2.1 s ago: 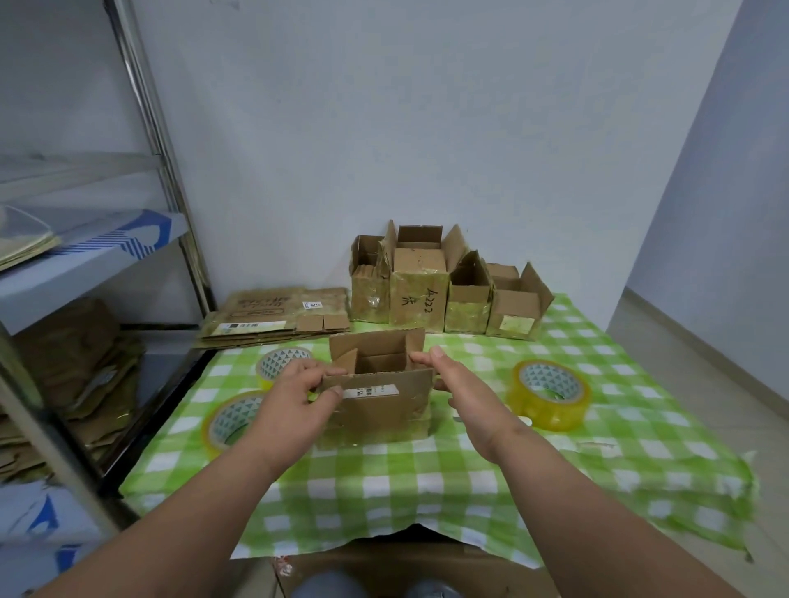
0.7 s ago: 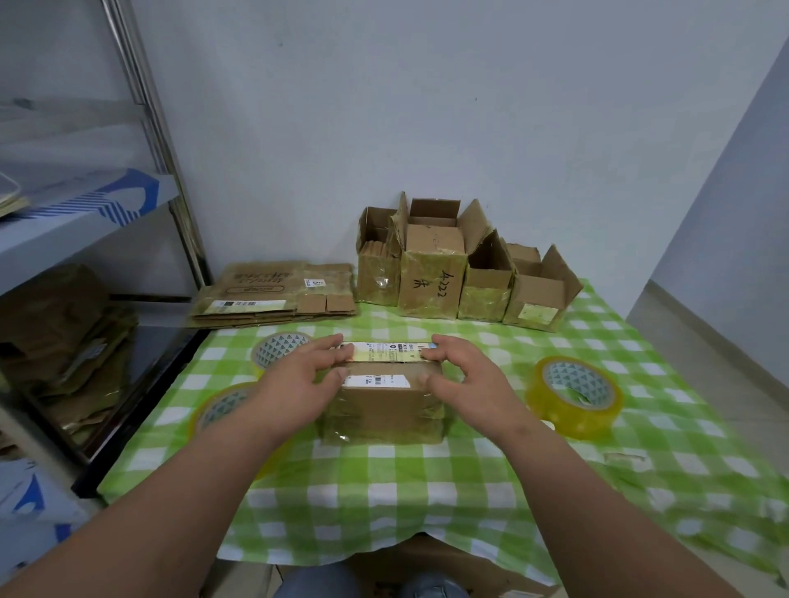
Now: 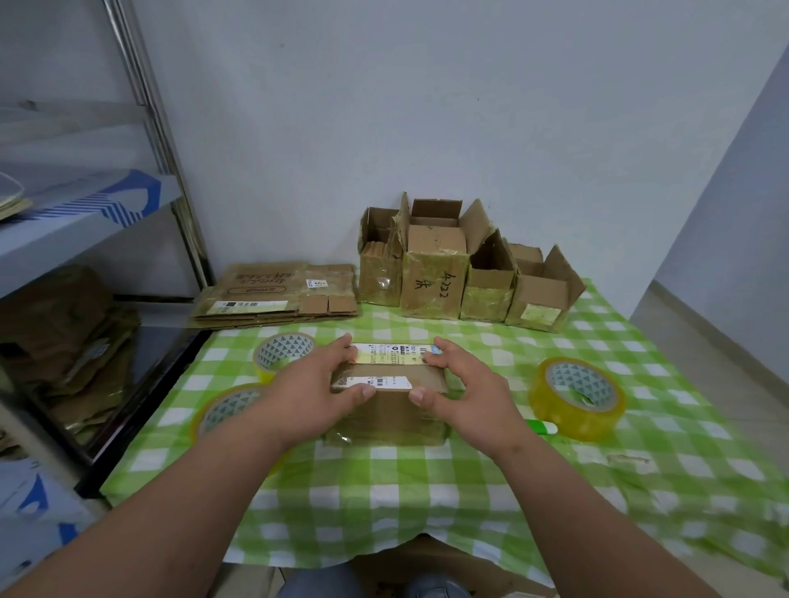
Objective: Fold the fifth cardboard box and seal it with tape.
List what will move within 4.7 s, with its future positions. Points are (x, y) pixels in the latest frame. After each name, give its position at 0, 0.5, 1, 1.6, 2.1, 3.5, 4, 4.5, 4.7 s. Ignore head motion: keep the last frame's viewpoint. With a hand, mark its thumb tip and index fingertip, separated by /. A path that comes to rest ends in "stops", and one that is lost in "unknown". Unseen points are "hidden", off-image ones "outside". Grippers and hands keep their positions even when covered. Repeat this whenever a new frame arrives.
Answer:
yellow packing tape roll: (577, 398) (577, 398) (577, 398) (547, 372) (458, 335) (401, 345) (451, 335) (508, 348) (506, 361)
left hand: (373, 384)/(356, 337) (386, 379)/(346, 330) (383, 380)/(380, 340) (389, 370)/(386, 341) (381, 343)/(372, 317) (331, 332)/(333, 346) (325, 331)/(331, 341) (319, 335)/(323, 336) (307, 343)/(324, 342)
right hand: (410, 389)/(421, 352) (414, 388)/(426, 345) (444, 382)/(454, 343) (536, 387)/(532, 362) (460, 358)/(456, 337) (398, 348)/(420, 345) (437, 328)/(462, 334) (464, 309)/(486, 324) (476, 319)/(487, 338)

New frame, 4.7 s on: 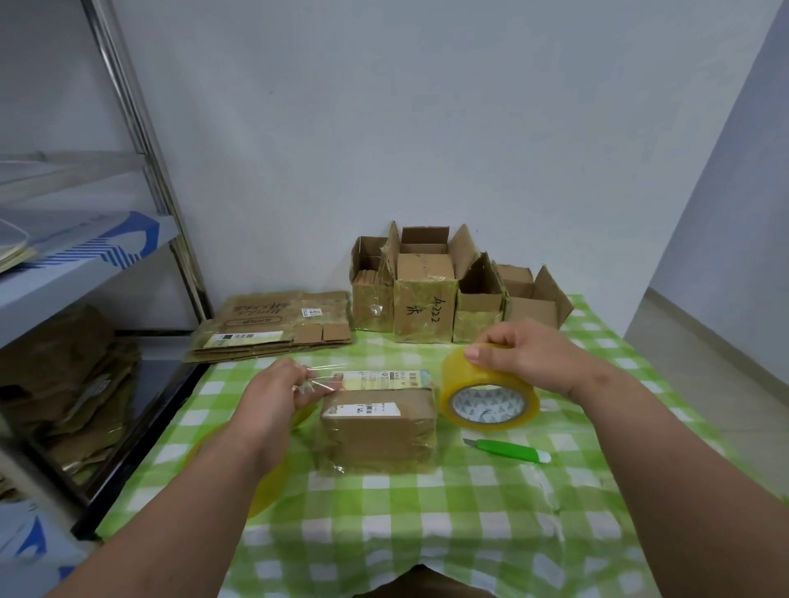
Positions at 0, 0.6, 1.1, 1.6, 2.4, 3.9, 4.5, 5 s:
small cardboard box with white and yellow labels: (378, 422) (378, 422) (378, 422) (376, 423) (383, 425) (384, 379) (390, 373) (389, 374)
yellow packing tape roll: (488, 390) (480, 399) (477, 414) (468, 418) (487, 400) (441, 428) (403, 442) (408, 471)
left hand: (298, 377)/(315, 375) (293, 387)/(299, 377) (300, 399)/(296, 404) (323, 384)/(326, 404) (394, 412)/(385, 364) (382, 384)/(394, 347) (362, 388)/(391, 357) (364, 384)/(388, 353)
right hand: (459, 349)/(472, 366) (441, 358)/(464, 372) (432, 372)/(454, 374) (441, 377)/(430, 384) (392, 430)/(389, 367) (430, 422)/(449, 383) (402, 438)/(418, 411) (400, 465)/(419, 421)

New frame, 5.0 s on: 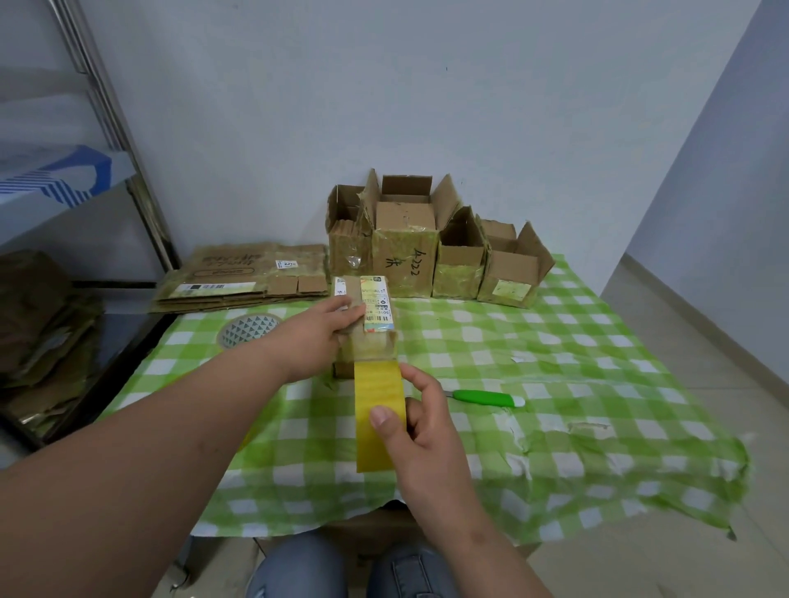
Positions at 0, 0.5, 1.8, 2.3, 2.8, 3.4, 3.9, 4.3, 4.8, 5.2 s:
green utility knife: (485, 398) hidden (391, 335) (380, 337) (382, 337) (370, 339) (381, 341) (394, 341) (437, 354) (453, 387)
left hand: (339, 334)/(364, 302) (365, 345)/(350, 302) (370, 346)/(345, 312) (369, 348)/(346, 310) stops
right hand: (373, 408)/(393, 366) (451, 375)/(441, 356) (389, 334)/(381, 341) (385, 333)/(379, 342) (386, 333)/(382, 345) (379, 327)/(376, 337) (387, 329)/(388, 341) (402, 332)/(401, 345) (443, 347)/(439, 362) (442, 383)/(439, 364)

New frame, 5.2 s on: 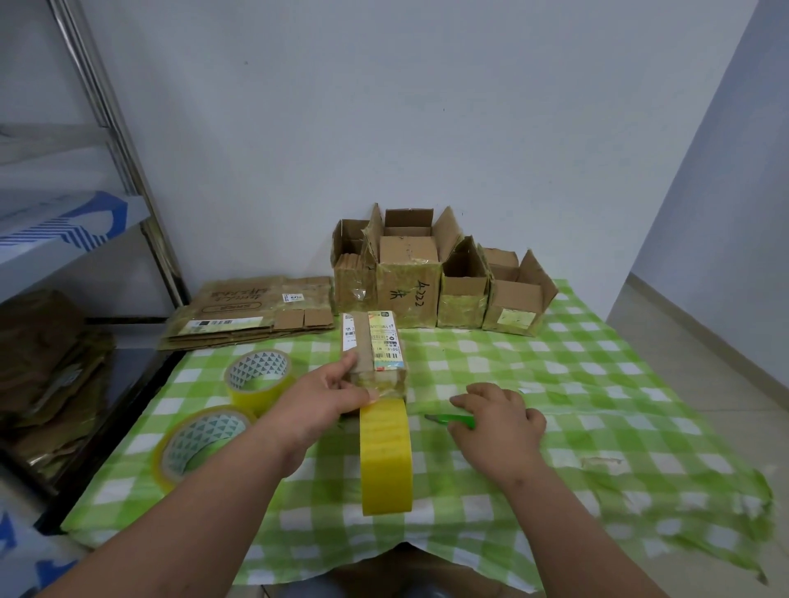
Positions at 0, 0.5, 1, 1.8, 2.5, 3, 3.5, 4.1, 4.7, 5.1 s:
yellow packing tape roll: (386, 455) (386, 455) (386, 455) (380, 457) (370, 451) (445, 420) (452, 454) (452, 454) (452, 454) (453, 446)
left hand: (379, 390)/(358, 348) (378, 396)/(352, 349) (387, 401)/(380, 357) (392, 390)/(399, 375) (363, 367)/(358, 380) (355, 355)/(355, 328) (374, 372)/(373, 348) (364, 375)/(367, 347) (363, 380)/(367, 356) (341, 390)/(360, 337)
right hand: (449, 417)/(446, 397) (383, 391)/(380, 400) (389, 383)/(388, 398) (400, 358)/(397, 377) (364, 403)/(403, 356) (419, 437)/(410, 395) (398, 359)/(400, 337) (382, 376)/(378, 343) (381, 375)/(375, 354) (424, 410)/(443, 421)

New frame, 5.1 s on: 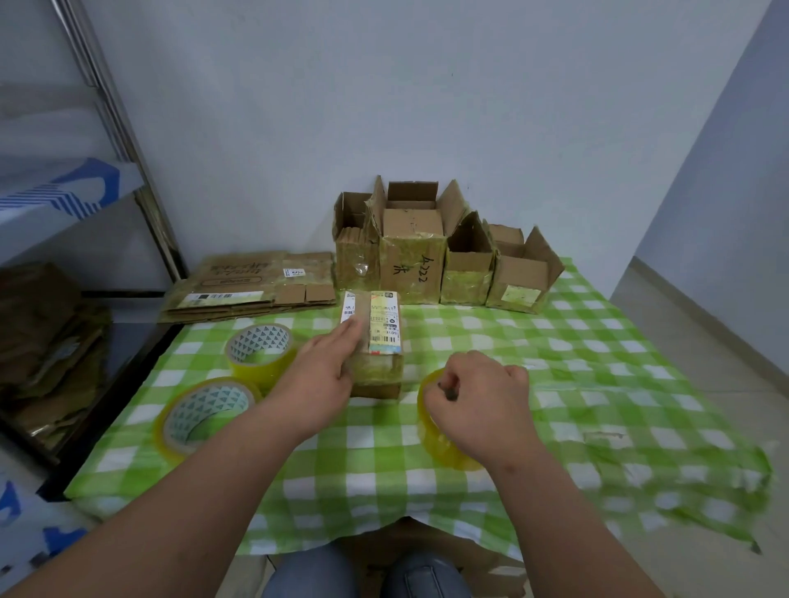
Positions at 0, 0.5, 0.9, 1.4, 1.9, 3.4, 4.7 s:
yellow packing tape roll: (457, 419) (460, 398) (445, 385) (423, 396) (416, 389) (471, 364) (447, 368)
left hand: (344, 364)/(363, 311) (364, 368)/(380, 332) (384, 366)/(397, 323) (375, 340)/(375, 355) (325, 326)/(332, 336) (299, 357)/(301, 355) (342, 361)/(355, 329)
right hand: (429, 383)/(447, 395) (438, 411)/(473, 429) (433, 413)/(441, 415) (419, 414)/(432, 420) (431, 389)/(436, 386) (448, 322)/(458, 336) (394, 350)/(399, 346)

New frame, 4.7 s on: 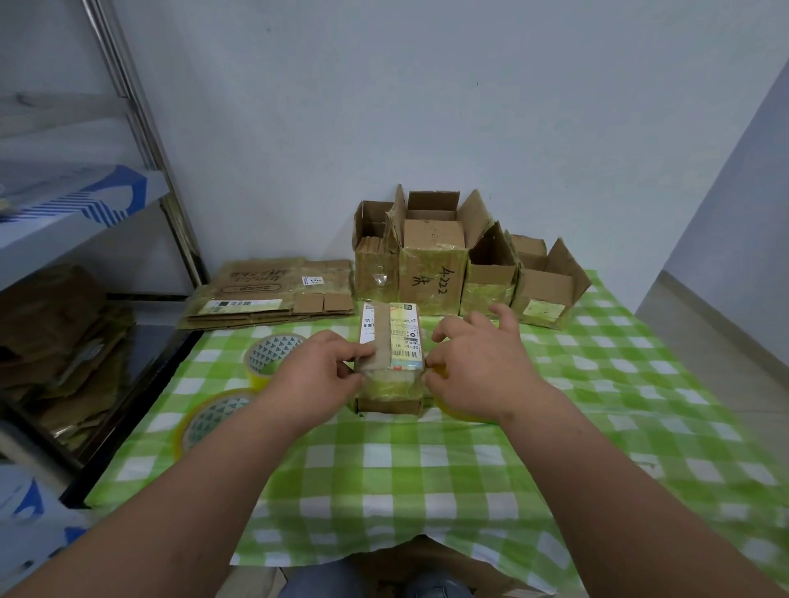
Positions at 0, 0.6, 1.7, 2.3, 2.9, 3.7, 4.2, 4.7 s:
small cardboard box with white and yellow labels: (391, 356) (390, 356) (393, 355) (393, 355) (398, 331) (409, 353) (406, 351) (415, 356)
yellow packing tape roll: (469, 387) (462, 387) (462, 390) (457, 385) (452, 380) (396, 430) (399, 443) (411, 447)
left hand: (360, 375)/(374, 343) (353, 369)/(373, 338) (378, 366)/(374, 344) (369, 362)/(371, 337) (338, 337)/(351, 317) (379, 355)/(374, 329) (371, 333)/(367, 318) (390, 379)/(361, 335)
right hand: (414, 367)/(419, 362) (415, 361)/(423, 358) (401, 364)/(434, 369) (412, 358)/(430, 361) (427, 372)/(445, 321) (401, 446)/(402, 398) (404, 443)/(404, 405) (428, 460)/(419, 434)

